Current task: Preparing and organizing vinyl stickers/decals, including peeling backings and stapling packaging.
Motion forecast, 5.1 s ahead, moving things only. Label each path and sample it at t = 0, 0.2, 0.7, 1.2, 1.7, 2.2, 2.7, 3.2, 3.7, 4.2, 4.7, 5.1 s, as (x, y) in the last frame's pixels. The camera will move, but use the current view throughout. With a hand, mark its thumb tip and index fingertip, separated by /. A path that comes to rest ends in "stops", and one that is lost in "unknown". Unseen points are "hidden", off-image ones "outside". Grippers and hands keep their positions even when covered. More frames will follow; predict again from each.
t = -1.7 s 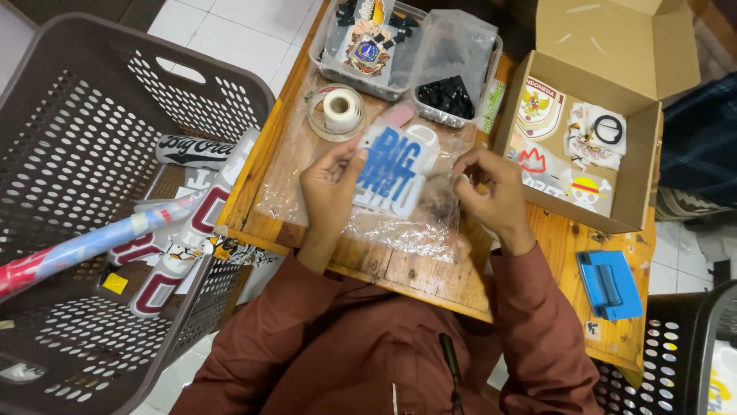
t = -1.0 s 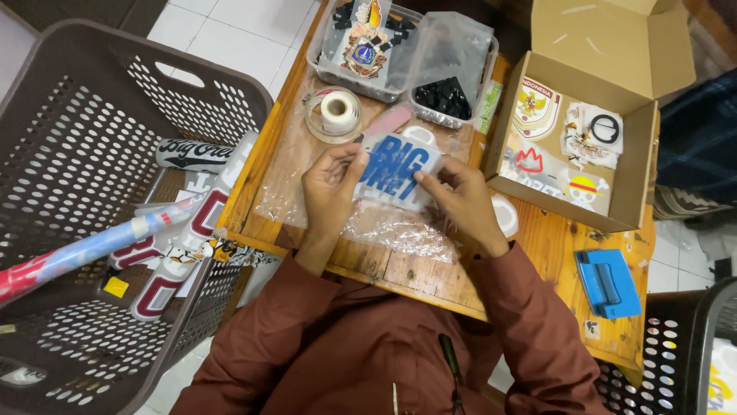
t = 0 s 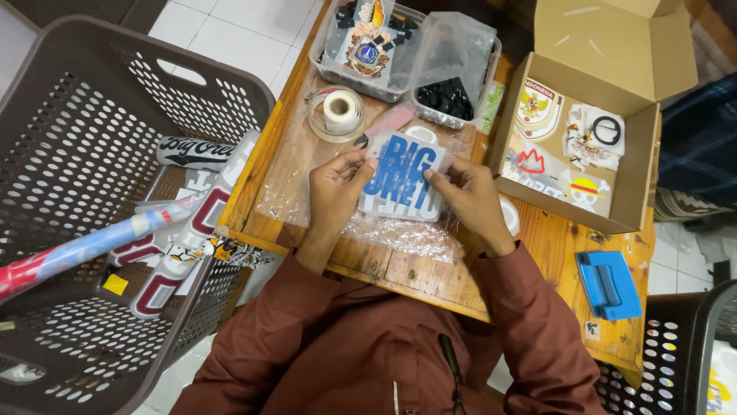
stack of blue and white BIG ORET decals: (402, 178) (402, 177) (401, 177) (397, 166) (398, 166) (395, 166) (394, 167) (393, 166) (366, 150) (372, 151) stops
large translucent blue BIG ORET decal: (403, 172) (403, 172) (402, 172) (401, 160) (403, 160) (408, 159) (410, 160) (411, 159) (423, 160) (419, 209) (414, 231) (414, 231)
small translucent blue BIG ORET decal: hidden hidden hidden hidden hidden hidden hidden hidden (380, 165) (399, 188) stops
left hand: (376, 163)/(373, 152) (376, 163)/(373, 152) (375, 163)/(373, 151) (367, 157)/(364, 145) (372, 159)/(367, 144) (362, 156)/(364, 146) (357, 153)/(365, 148) (360, 154)/(365, 148) (339, 149)/(340, 140) stops
right hand: (423, 175)/(423, 170) (422, 175)/(423, 170) (423, 176)/(423, 170) (415, 178)/(419, 163) (418, 172)/(424, 160) (426, 171)/(422, 153) (431, 171)/(425, 149) (433, 171)/(426, 149) (445, 164)/(442, 157) (434, 192)/(429, 189) (411, 202)/(417, 193) (410, 189)/(413, 174)

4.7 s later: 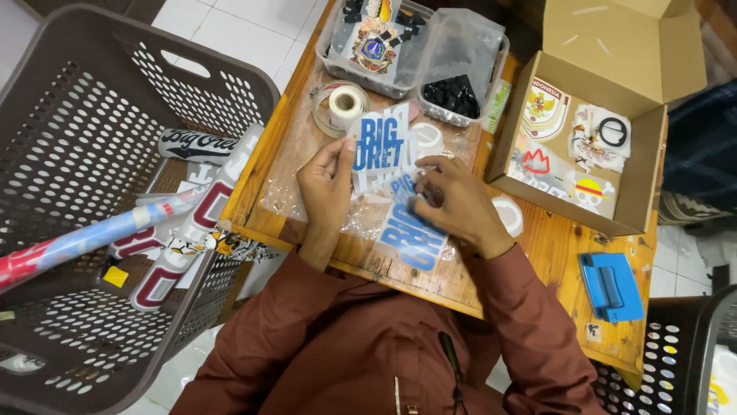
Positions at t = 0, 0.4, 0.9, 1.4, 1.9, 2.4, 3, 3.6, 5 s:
stack of blue and white BIG ORET decals: (380, 148) (382, 148) (389, 149) (425, 179) (424, 182) (425, 184) (425, 184) (420, 165) (420, 176)
large translucent blue BIG ORET decal: (415, 233) (415, 233) (415, 233) (415, 233) (415, 233) (415, 233) (415, 233) (415, 233) (439, 181)
small translucent blue BIG ORET decal: (404, 188) (407, 187) (441, 157) (445, 163) (445, 165) (445, 166) (445, 167) (428, 146) (427, 143)
left hand: (350, 146)/(352, 135) (350, 146)/(352, 135) (360, 147)/(362, 137) (411, 159)/(416, 152) (414, 163)/(421, 156) (415, 167)/(422, 157) (416, 167)/(423, 160) (402, 157)/(401, 148) (400, 154)/(399, 145)
right hand: (416, 200)/(422, 192) (415, 187)/(418, 172) (459, 156)/(474, 138) (432, 165)/(439, 150) (431, 164)/(448, 151) (429, 164)/(450, 154) (428, 165)/(449, 155) (459, 155)/(465, 145) (430, 176)/(444, 162)

